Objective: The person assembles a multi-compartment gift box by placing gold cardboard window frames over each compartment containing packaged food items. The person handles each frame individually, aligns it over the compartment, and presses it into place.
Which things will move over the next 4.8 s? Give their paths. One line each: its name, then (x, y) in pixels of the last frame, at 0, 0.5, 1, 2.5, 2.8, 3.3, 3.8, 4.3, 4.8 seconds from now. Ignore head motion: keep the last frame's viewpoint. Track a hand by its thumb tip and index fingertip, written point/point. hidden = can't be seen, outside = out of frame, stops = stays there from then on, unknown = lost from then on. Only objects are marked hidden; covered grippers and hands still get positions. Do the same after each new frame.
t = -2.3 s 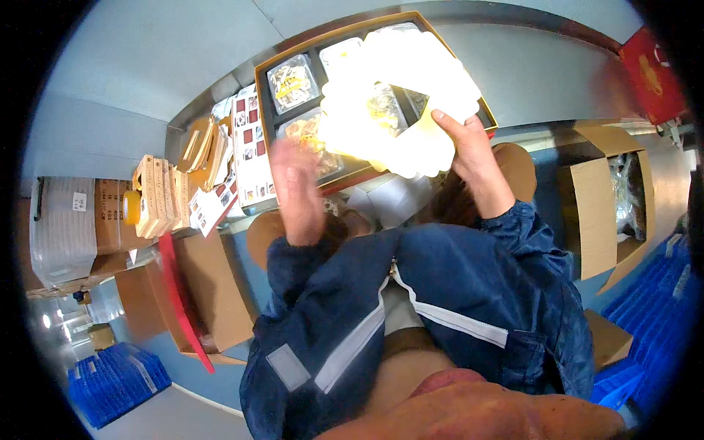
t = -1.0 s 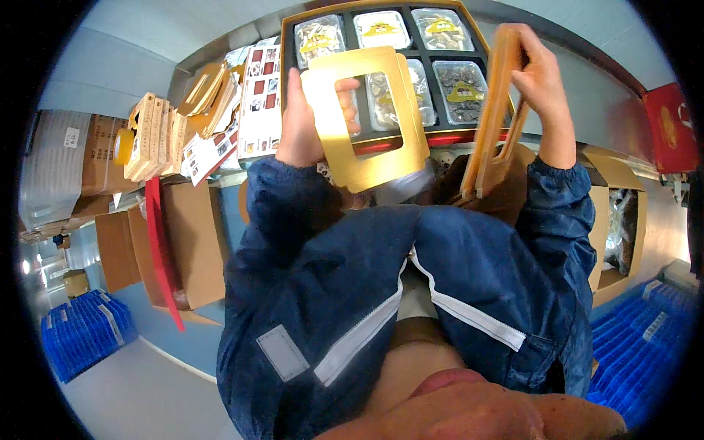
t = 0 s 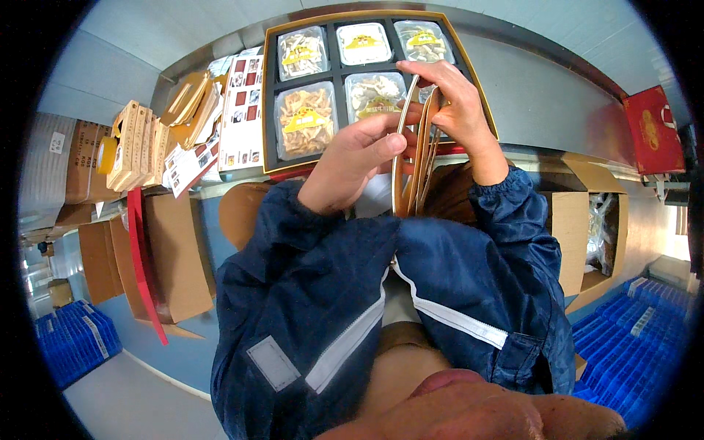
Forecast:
gold cardboard window frame: (405, 148) (405, 146) (406, 143) (383, 166) (383, 166) (381, 167) (379, 177) (384, 186) (387, 189)
left hand: (402, 134)/(419, 121) (405, 135)/(420, 120) (401, 133)/(419, 121) (369, 168)/(370, 150) (362, 150)/(370, 157) (366, 144)/(365, 139) (363, 145)/(378, 160) (373, 164)/(380, 178) (368, 168)/(377, 169)
right hand: (414, 102)/(404, 65) (410, 104)/(409, 64) (412, 103)/(414, 65) (394, 139)/(420, 89) (407, 125)/(429, 79) (383, 134)/(361, 88) (377, 151)/(355, 102) (381, 171)/(369, 128) (391, 174)/(384, 139)

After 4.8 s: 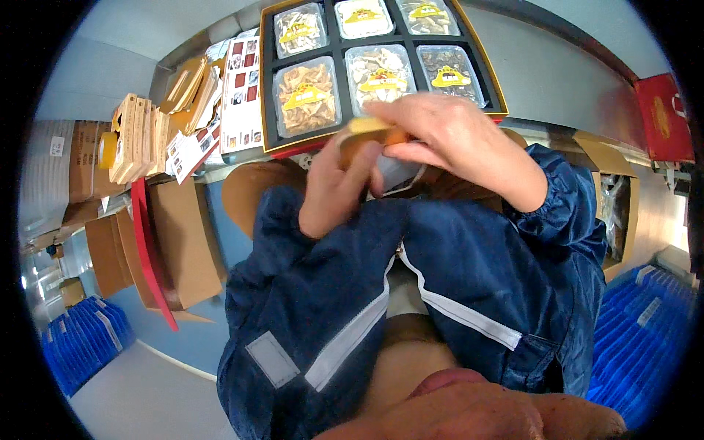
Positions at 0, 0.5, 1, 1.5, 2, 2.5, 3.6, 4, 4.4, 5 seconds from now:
gold cardboard window frame: (391, 163) (382, 140) (378, 163) (385, 156) (384, 169) (370, 158) (377, 166) (382, 146) (344, 109) (383, 150)
left hand: (370, 142)/(380, 142) (358, 150)/(362, 122) (345, 132)/(357, 140) (344, 121)/(357, 123) (374, 164)/(377, 159) (323, 128)/(327, 119) (337, 141)/(341, 131) (332, 127)/(328, 90) (310, 93)/(320, 100) (375, 124)/(372, 150)
right hand: (394, 146)/(386, 110) (423, 133)/(433, 118) (372, 146)/(341, 102) (381, 129)/(362, 88) (392, 156)/(392, 142) (402, 130)/(393, 92) (404, 162)/(403, 133) (427, 132)/(445, 130) (404, 115)/(414, 63) (371, 125)/(350, 84)

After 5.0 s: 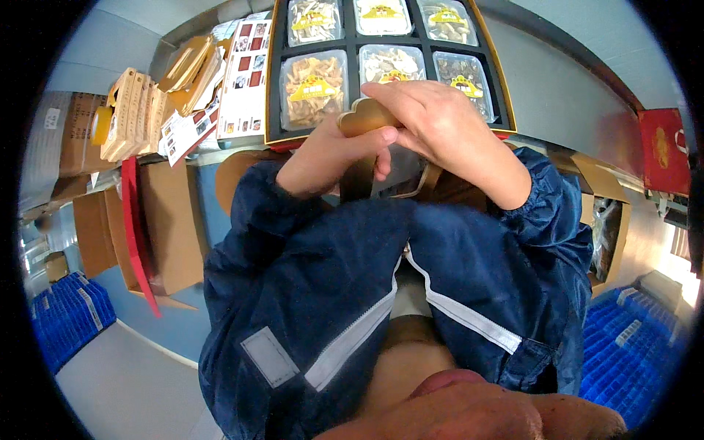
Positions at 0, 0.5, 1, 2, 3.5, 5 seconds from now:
gold cardboard window frame: (394, 159) (394, 153) (397, 152) (382, 148) (398, 151) (389, 167)
left hand: (389, 131)/(382, 157) (391, 119)/(381, 154) (381, 120)/(382, 140) (362, 124)/(361, 105) (367, 118)/(373, 120) (357, 140)/(360, 125)
right hand: (385, 133)/(369, 87) (389, 123)/(367, 74) (400, 124)/(393, 85) (419, 138)/(429, 118) (399, 121)/(387, 84) (420, 151)/(425, 129)

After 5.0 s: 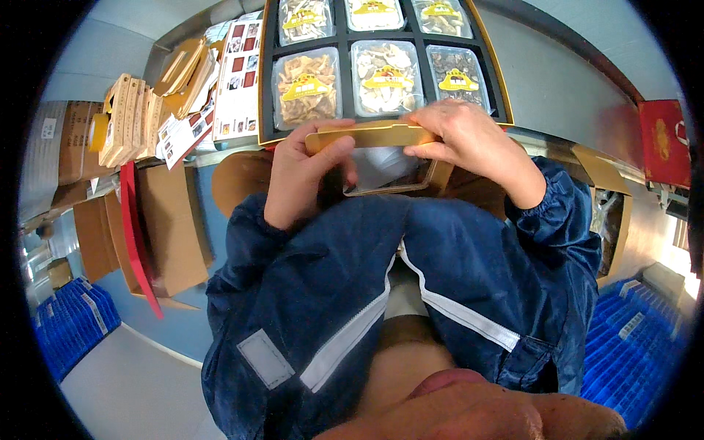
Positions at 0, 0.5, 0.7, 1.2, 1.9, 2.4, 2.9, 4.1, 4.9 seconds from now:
gold cardboard window frame: (383, 165) (385, 142) (385, 90) (356, 85) (352, 87) (351, 83) (348, 82) (314, 81) (284, 84)
gold cardboard window frame: hidden hidden hidden hidden hidden hidden (384, 53) (362, 10) (362, 10)
left hand: (349, 139)/(352, 124) (339, 101)/(347, 88) (320, 98)/(342, 72) (356, 103)/(361, 73) (355, 103)/(358, 71) (355, 104)/(353, 72) (346, 113)/(350, 71) (315, 90)/(316, 60) (274, 91)/(280, 64)
right hand: (414, 147)/(419, 125) (416, 118)/(421, 96) (427, 80)/(440, 77) (368, 146)/(382, 106) (376, 135)/(371, 107) (379, 131)/(379, 97) (414, 97)/(413, 64) (343, 109)/(339, 87) (303, 98)/(306, 63)

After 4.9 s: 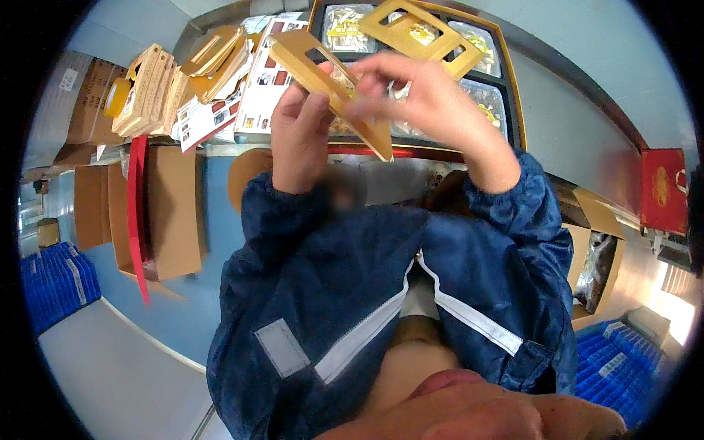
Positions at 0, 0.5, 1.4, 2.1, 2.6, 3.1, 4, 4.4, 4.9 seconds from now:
gold cardboard window frame: (332, 90) (339, 93) (329, 95) (305, 90) (326, 97) (324, 89) (361, 120) (352, 158) (343, 118)
gold cardboard window frame: hidden hidden hidden (372, 14) (381, 33) stops
gold cardboard window frame: hidden hidden hidden hidden hidden (333, 64) (431, 37) stops
left hand: (321, 95)/(328, 70) (331, 94)/(337, 67) (313, 83)/(324, 62) (291, 88)/(293, 64) (316, 92)/(317, 67) (330, 90)/(322, 79) (310, 124)/(297, 101) (327, 141)/(301, 105) (322, 87)/(313, 66)
right hand: (354, 108)/(357, 75) (366, 112)/(355, 94) (345, 109)/(337, 92) (342, 45)/(348, 29) (339, 118)/(331, 98) (349, 108)/(347, 83) (395, 92)/(415, 55) (380, 139)/(387, 96) (365, 89)/(374, 73)

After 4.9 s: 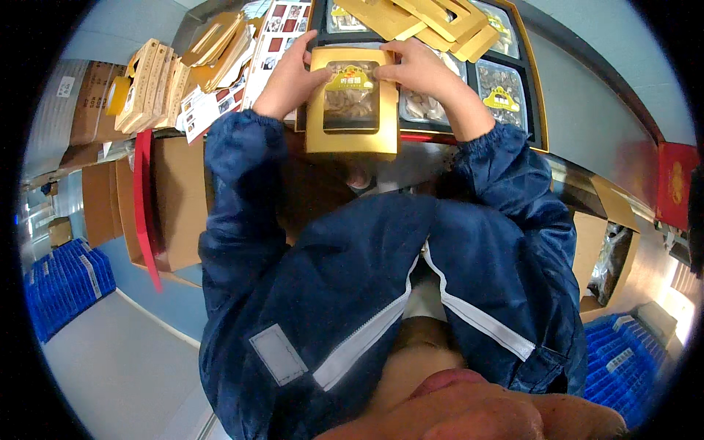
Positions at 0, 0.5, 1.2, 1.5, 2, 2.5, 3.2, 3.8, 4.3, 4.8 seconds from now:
gold cardboard window frame: (352, 101) (340, 70) (349, 81) (348, 80) (345, 78) (348, 79) (350, 73) stops
left hand: (329, 70)/(318, 48) (324, 48)/(318, 44) (327, 58)/(323, 52) (321, 63)/(320, 63) (323, 88)/(317, 74) (315, 126)/(320, 78) (315, 115)/(321, 90) (318, 112)/(333, 82) (316, 110)/(331, 91) (322, 109)/(333, 88)
right hand: (375, 70)/(384, 54) (364, 46)/(382, 49) (371, 68)/(388, 65) (378, 65)/(387, 60) (381, 56)/(384, 55) (381, 56)/(385, 55) (382, 114)/(374, 87) (384, 111)/(377, 94) stops

